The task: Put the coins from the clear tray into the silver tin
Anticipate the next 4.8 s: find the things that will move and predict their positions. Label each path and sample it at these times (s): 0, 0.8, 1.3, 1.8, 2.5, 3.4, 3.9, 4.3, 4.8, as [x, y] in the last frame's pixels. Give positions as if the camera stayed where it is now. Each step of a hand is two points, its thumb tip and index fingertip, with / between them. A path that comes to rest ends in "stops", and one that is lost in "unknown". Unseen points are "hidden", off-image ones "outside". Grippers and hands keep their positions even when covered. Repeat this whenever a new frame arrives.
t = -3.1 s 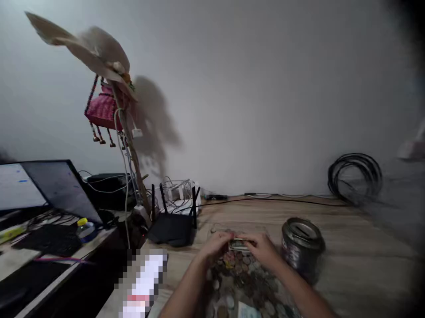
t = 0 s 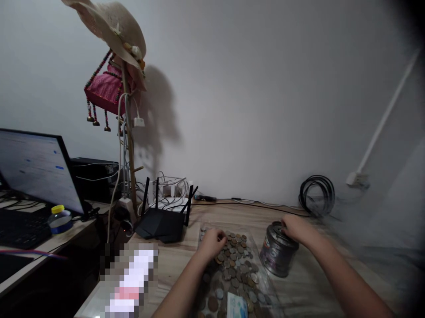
folded orange banknote: hidden hidden hidden hidden [223, 241] [230, 232] [238, 230] [241, 230] [285, 222]
left hand: [225, 239]/[227, 241] [223, 240]/[226, 241] [223, 240]/[226, 241] [223, 239]/[226, 241] [218, 256]/[223, 243] [230, 232]/[229, 243] [235, 236]/[234, 243] [236, 239]/[231, 243] [233, 239]/[231, 240]
right hand: [285, 229]/[284, 230] [285, 230]/[278, 229] [281, 225]/[281, 226] [266, 216]/[278, 228] [283, 227]/[282, 229] unknown

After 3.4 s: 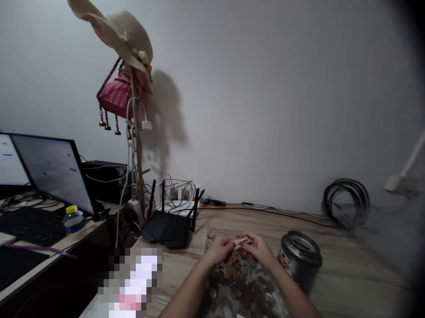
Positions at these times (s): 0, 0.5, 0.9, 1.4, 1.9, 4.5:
folded orange banknote: [240, 242] [248, 241] [252, 241] [306, 235] [301, 231] hidden
left hand: [240, 242]/[239, 255] [245, 248]/[244, 255] [246, 251]/[241, 255] [242, 251]/[241, 251] [240, 254]/[241, 254] [238, 247]/[234, 236]

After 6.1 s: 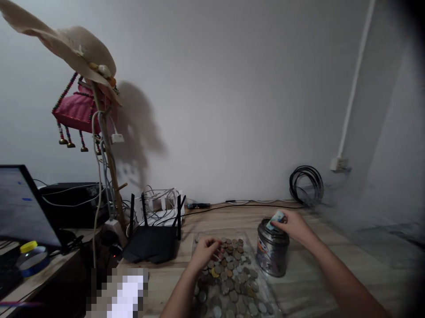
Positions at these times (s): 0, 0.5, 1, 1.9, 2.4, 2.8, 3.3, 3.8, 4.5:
handful of coins: hidden hidden hidden [216, 261] [212, 243] [209, 248] [210, 252] [210, 248] [215, 248]
left hand: [222, 241]/[222, 245] [222, 244]/[222, 247] [218, 243]/[220, 248] [211, 237]/[214, 240] [210, 236]/[219, 251] [212, 238]/[216, 245] [212, 241]/[216, 246] [214, 240]/[217, 246] [219, 241]/[221, 250]
right hand: [272, 219]/[274, 218] [274, 222]/[271, 212] [279, 233]/[274, 228] [217, 273]/[206, 258] [214, 253]/[211, 250] unknown

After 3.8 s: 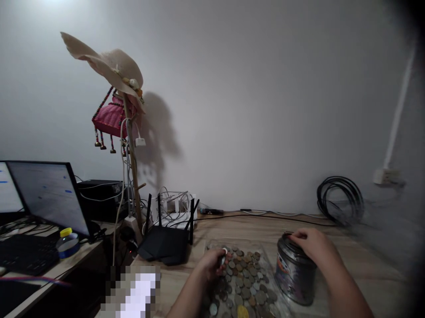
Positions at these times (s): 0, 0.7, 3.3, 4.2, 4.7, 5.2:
left hand: [227, 249]/[230, 256] [232, 251]/[234, 262] [229, 252]/[230, 256] [232, 256]/[237, 260] [228, 264]/[233, 254] [227, 248]/[234, 251]
right hand: [290, 237]/[293, 242] [235, 258]/[229, 254] unknown

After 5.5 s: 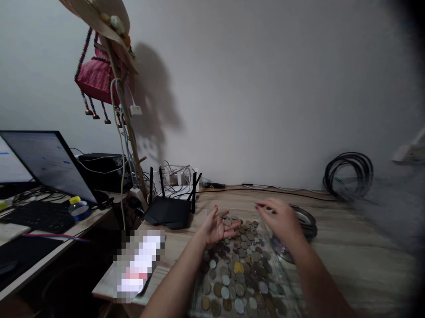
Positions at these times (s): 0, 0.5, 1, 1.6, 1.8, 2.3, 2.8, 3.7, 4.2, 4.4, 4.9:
handful of coins: hidden hidden hidden hidden [237, 269] [247, 310] [233, 221] [225, 229] stops
left hand: [218, 205]/[232, 211] [221, 208]/[238, 214] [219, 206]/[233, 212] [213, 208]/[220, 210] [219, 210]/[226, 213] [221, 215]/[226, 218] [228, 215]/[239, 238] [234, 228]/[235, 228] [235, 224]/[231, 229] [235, 225]/[232, 229] [235, 226]/[237, 230]
right hand: [259, 207]/[255, 204] [242, 215]/[239, 218] [298, 215]/[300, 217] [236, 258]/[229, 234] [240, 296]/[226, 252] outside [227, 228]/[231, 227] unknown

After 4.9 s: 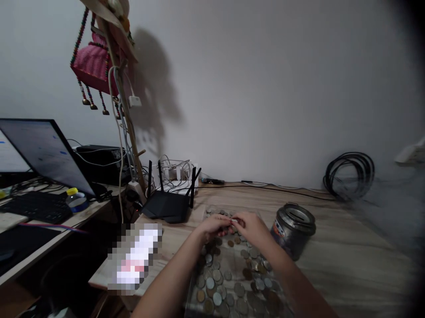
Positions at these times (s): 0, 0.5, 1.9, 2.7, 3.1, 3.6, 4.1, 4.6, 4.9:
handful of coins: hidden hidden hidden hidden hidden hidden [211, 232] [220, 267] [229, 292]
left hand: [233, 222]/[234, 226] [230, 231]/[236, 226] [228, 223]/[232, 218] [218, 203]/[235, 209] [218, 202]/[231, 208] [208, 201]/[216, 203] [200, 198]/[207, 198] [215, 207]/[221, 210] [218, 211]/[224, 213]
right hand: [235, 221]/[232, 220] [294, 205]/[293, 205] [300, 209]/[300, 210] [233, 225]/[228, 225] [295, 208]/[295, 207] [277, 204]/[274, 199] [208, 243]/[207, 220] [221, 284]/[215, 269] [233, 313]/[228, 303]

